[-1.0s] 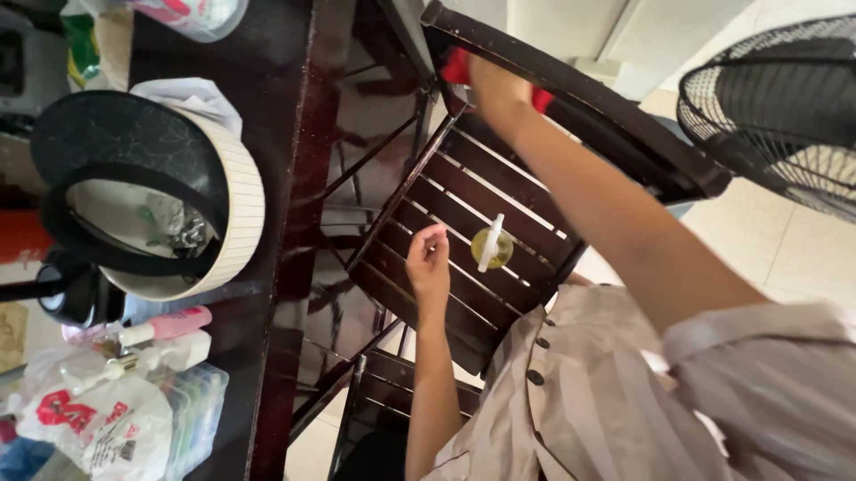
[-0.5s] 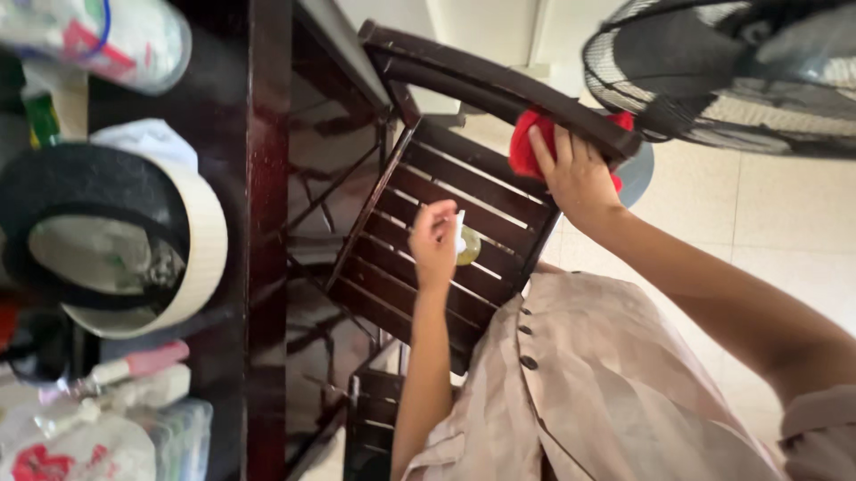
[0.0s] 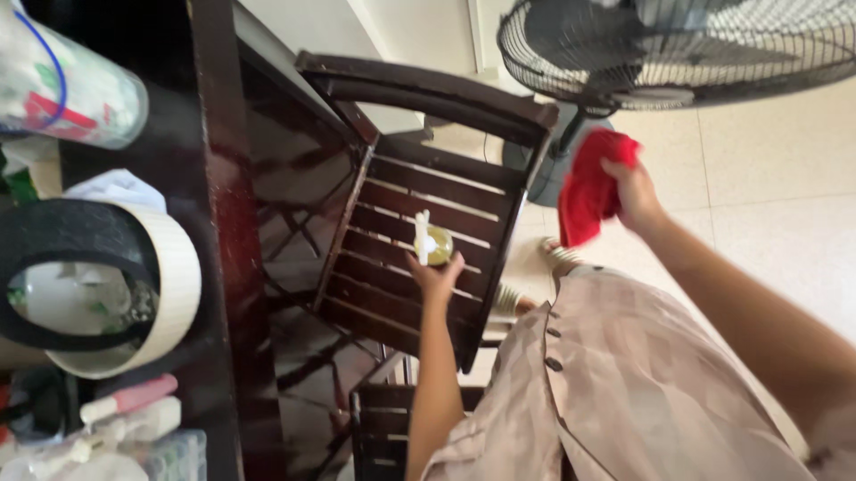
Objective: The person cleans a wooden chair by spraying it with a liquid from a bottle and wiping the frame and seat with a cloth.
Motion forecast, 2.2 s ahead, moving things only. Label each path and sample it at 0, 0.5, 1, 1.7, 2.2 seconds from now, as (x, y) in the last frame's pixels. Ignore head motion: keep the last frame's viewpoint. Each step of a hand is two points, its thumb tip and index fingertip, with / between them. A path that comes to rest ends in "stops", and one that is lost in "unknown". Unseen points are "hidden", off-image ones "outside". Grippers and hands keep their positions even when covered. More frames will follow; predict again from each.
red cloth: (594, 184) (546, 167) (560, 191) (598, 355) (762, 213)
yellow spray bottle with white trigger: (433, 243) (463, 274) (517, 312) (523, 381) (557, 395)
dark wooden slatted chair: (428, 214) (426, 215) (441, 232) (483, 278) (507, 287)
left hand: (459, 258)/(416, 252) (454, 265)/(440, 260) (504, 306)/(501, 303) (515, 364)/(496, 349) (545, 390)/(530, 386)
right hand: (598, 161)/(590, 146) (541, 131)/(528, 134) (566, 150)/(551, 154) (620, 327)/(595, 319) (817, 208)/(753, 173)

